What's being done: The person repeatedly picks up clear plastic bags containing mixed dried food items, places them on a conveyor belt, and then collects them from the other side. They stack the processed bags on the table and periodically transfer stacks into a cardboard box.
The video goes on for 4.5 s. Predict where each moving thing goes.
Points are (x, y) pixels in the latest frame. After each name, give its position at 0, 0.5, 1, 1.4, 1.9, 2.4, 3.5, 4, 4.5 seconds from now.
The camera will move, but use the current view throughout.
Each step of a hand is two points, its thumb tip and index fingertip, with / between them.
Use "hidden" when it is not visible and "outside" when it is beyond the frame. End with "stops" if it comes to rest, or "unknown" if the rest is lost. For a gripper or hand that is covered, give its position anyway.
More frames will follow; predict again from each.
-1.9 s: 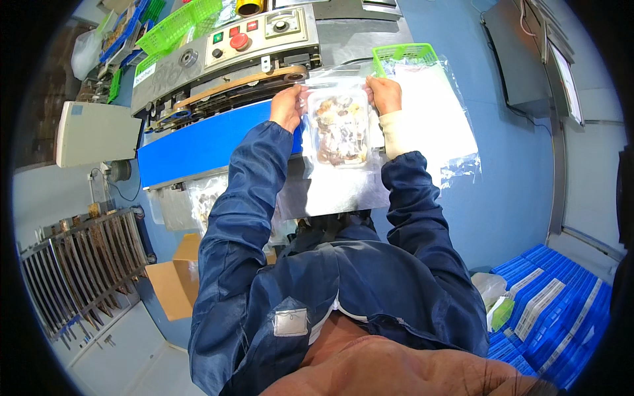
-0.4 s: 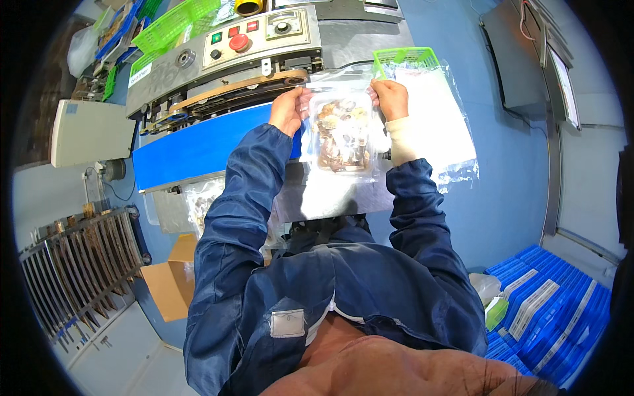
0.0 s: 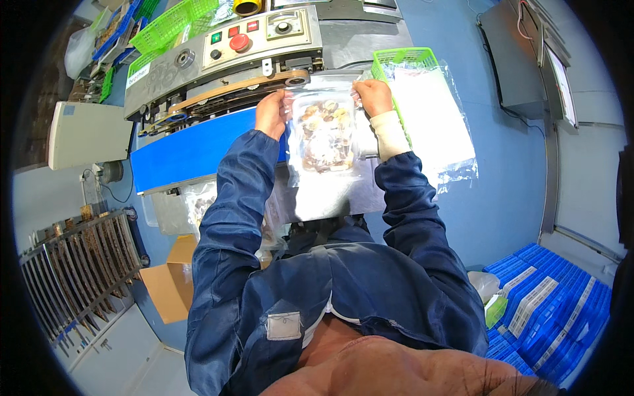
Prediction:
clear bag with tray of dried food: (326, 136) (329, 172) (357, 189) (340, 161) (345, 147) (336, 136) (262, 146) stops
clear bag with tray of dried food: (200, 210) (200, 210) (200, 210) (200, 210) (200, 210) (200, 210) (200, 210) (230, 241) (270, 259)
left hand: (282, 90)/(290, 93) (289, 125)/(298, 129) (343, 152)/(351, 155) (305, 112)/(314, 116) (315, 94)/(324, 97) (298, 88)/(305, 91) (242, 223)/(235, 212) (229, 227)/(209, 229) (236, 228)/(234, 218)
right hand: (356, 83)/(357, 92) (366, 130)/(367, 132) (363, 160)/(366, 134) (384, 128)/(378, 134) (390, 104)/(383, 113) (371, 90)/(366, 98) (328, 180)/(331, 188) (272, 204)/(275, 204) (289, 211)/(286, 208)

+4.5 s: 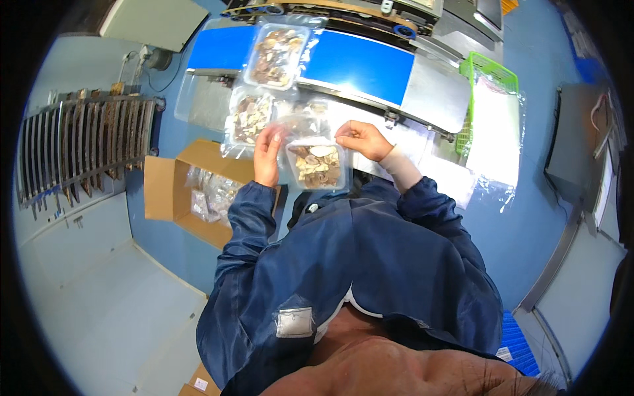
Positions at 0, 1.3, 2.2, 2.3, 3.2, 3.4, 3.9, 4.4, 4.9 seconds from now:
clear bag with tray of dried food: (316, 163) (447, 97) (419, 76) (416, 74) (319, 46) stops
clear bag with tray of dried food: (308, 117) (308, 117) (308, 117) (308, 117) (313, 141) (327, 149) (410, 138) (442, 107) (420, 81)
left hand: (277, 134)/(278, 126) (409, 48)/(416, 56) (371, 34)/(379, 40) (368, 33)/(376, 39) (312, 160)/(302, 144) (300, 150)/(291, 141) (364, 90)/(376, 93) (412, 54)/(421, 64) (384, 39)/(394, 47)
right hand: (340, 140)/(338, 137) (469, 84)/(460, 87) (437, 59)/(433, 66) (434, 58)/(430, 66) (333, 132)/(336, 130) (342, 140)/(345, 133) (436, 116)/(429, 112) (472, 95)/(463, 98) (447, 70)/(440, 74)

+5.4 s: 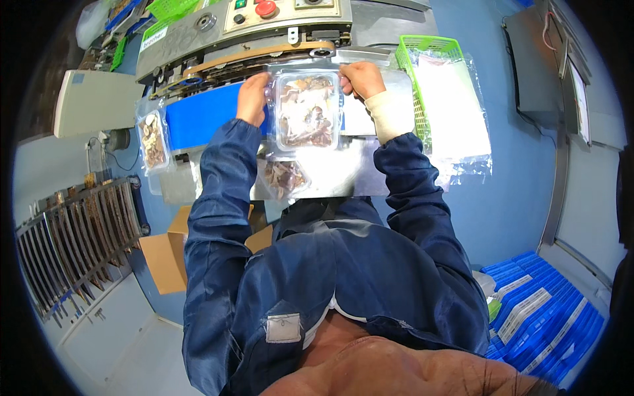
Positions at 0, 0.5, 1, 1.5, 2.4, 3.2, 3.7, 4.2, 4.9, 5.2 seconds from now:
clear bag with tray of dried food: (306, 112) (242, 142) (242, 142) (242, 142) (242, 142) (242, 142) hidden hidden hidden hidden
clear bag with tray of dried food: (284, 177) (282, 175) (338, 184) (365, 182) (364, 112) (303, 111) (222, 146) stops
clear bag with tray of dried food: (213, 184) (213, 184) (213, 184) (213, 184) (213, 184) (228, 185) (236, 185) (309, 190) (385, 158) (388, 123)
left hand: (264, 77)/(270, 75) (276, 191)/(260, 184) (302, 182)/(306, 175) (324, 136)/(330, 132) (325, 63)/(335, 68) (226, 109)/(221, 103) (244, 193)/(220, 188) (296, 192)/(279, 180) (332, 95)/(338, 95) (342, 68)/(350, 71)
right hand: (341, 69)/(340, 80) (310, 170)/(312, 161) (363, 186)/(363, 171) (395, 138)/(385, 136) (398, 71)/(392, 79) (339, 63)/(346, 77) (342, 144)/(345, 155) (331, 165)/(331, 160) (410, 106)/(401, 110) (413, 84)/(406, 89)

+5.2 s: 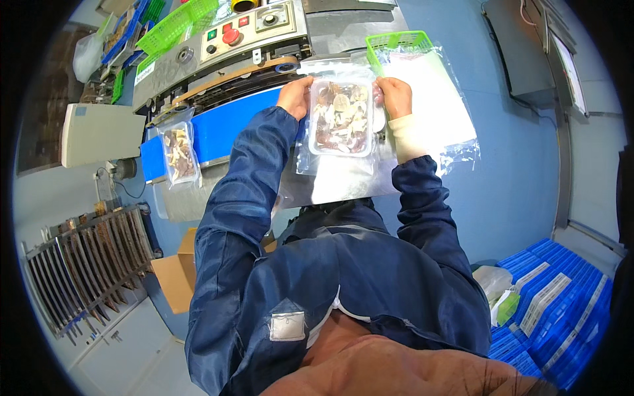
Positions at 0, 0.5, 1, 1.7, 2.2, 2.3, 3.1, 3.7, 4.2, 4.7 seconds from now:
clear bag with tray of dried food: (341, 118) (321, 105) (287, 109) (200, 146) stops
clear bag with tray of dried food: (254, 202) (254, 202) (254, 202) (263, 201) (316, 205) (318, 200) (347, 129) (330, 121) (305, 120) (266, 121)
left hand: (311, 78)/(319, 79) (289, 77)/(298, 77) (261, 85)/(267, 85) (247, 203)/(228, 208) (291, 199)/(289, 191) (290, 191)/(293, 182) (309, 81)/(320, 84) (291, 76)/(302, 79) (262, 83)/(274, 85) (218, 143)/(215, 137)
right hand: (379, 80)/(373, 86) (355, 69)/(351, 75) (324, 71)/(323, 81) (324, 156)/(326, 164) (326, 176)/(326, 159) (336, 172)/(334, 155) (379, 80)/(373, 87) (361, 72)/(358, 80) (329, 71)/(330, 83) (308, 76)/(316, 86)

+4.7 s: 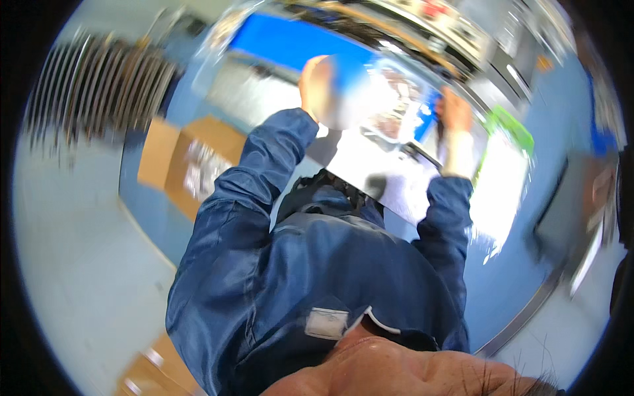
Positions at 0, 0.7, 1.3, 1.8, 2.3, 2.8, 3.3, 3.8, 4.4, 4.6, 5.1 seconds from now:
bunch of clear bags of dried food: hidden hidden (209, 196) (217, 189) (212, 189) (228, 221) (240, 221) (245, 222) (253, 223) (254, 225) (260, 224)
bunch of clear bags of dried food: hidden hidden hidden hidden hidden (225, 171) (223, 183) (225, 180) (235, 196) (234, 198) (229, 210)
left hand: (329, 70)/(330, 63) (243, 231)/(241, 228) (214, 208)/(216, 209) (219, 190)/(222, 197) (214, 196)/(220, 194) (220, 231)/(226, 226) (233, 233)/(243, 225) (236, 233)/(245, 225) (240, 233)/(247, 226) stops
right hand: (445, 90)/(441, 101) (233, 197)/(238, 199) (217, 179)/(219, 173) (223, 184)/(226, 180) (215, 194)/(216, 190) (227, 164)/(228, 152) (229, 176)/(225, 166) (230, 175)/(225, 164) (241, 188)/(236, 177) (240, 189)/(233, 179) (238, 205)/(236, 194)

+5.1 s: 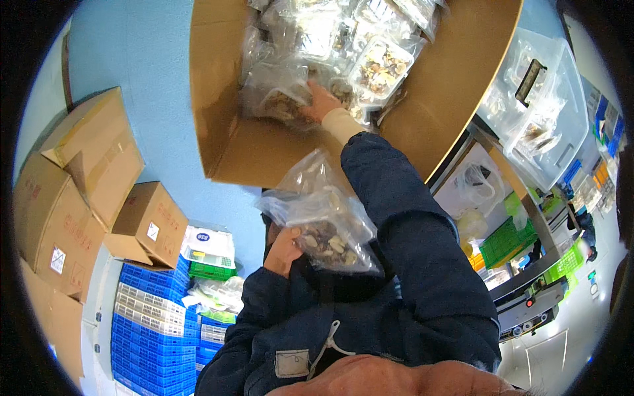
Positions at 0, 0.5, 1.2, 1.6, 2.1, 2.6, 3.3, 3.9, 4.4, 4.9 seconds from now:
bunch of clear bags of dried food: (328, 230) (316, 214) (497, 291) (495, 309) stops
bunch of clear bags of dried food: (278, 97) (493, 253) (473, 320) (465, 323) stops
bunch of clear bags of dried food: hidden hidden hidden hidden hidden (305, 29) (369, 64) (379, 195) (370, 216) (389, 254)
bunch of clear bags of dried food: (381, 67) (381, 67) (381, 67) (381, 67) (381, 67) (381, 67) (372, 74) (366, 78) (353, 84) (362, 98)
left hand: (295, 227)/(309, 217) (301, 251)/(322, 211) (518, 291)/(524, 270) (524, 301)/(540, 293) (356, 211)/(356, 190) (248, 115)/(245, 109) (359, 72)/(352, 54) (332, 103)/(324, 101) (335, 90)/(334, 80) (364, 105)/(358, 85)
right hand: (302, 109)/(315, 81) (473, 260)/(489, 231) (464, 318)/(465, 308) (454, 333)/(460, 335) (428, 324)/(442, 309) (292, 92)/(298, 69) (373, 79)/(396, 74) (387, 222)/(393, 195) (378, 241)/(385, 212) (388, 284)/(405, 248)

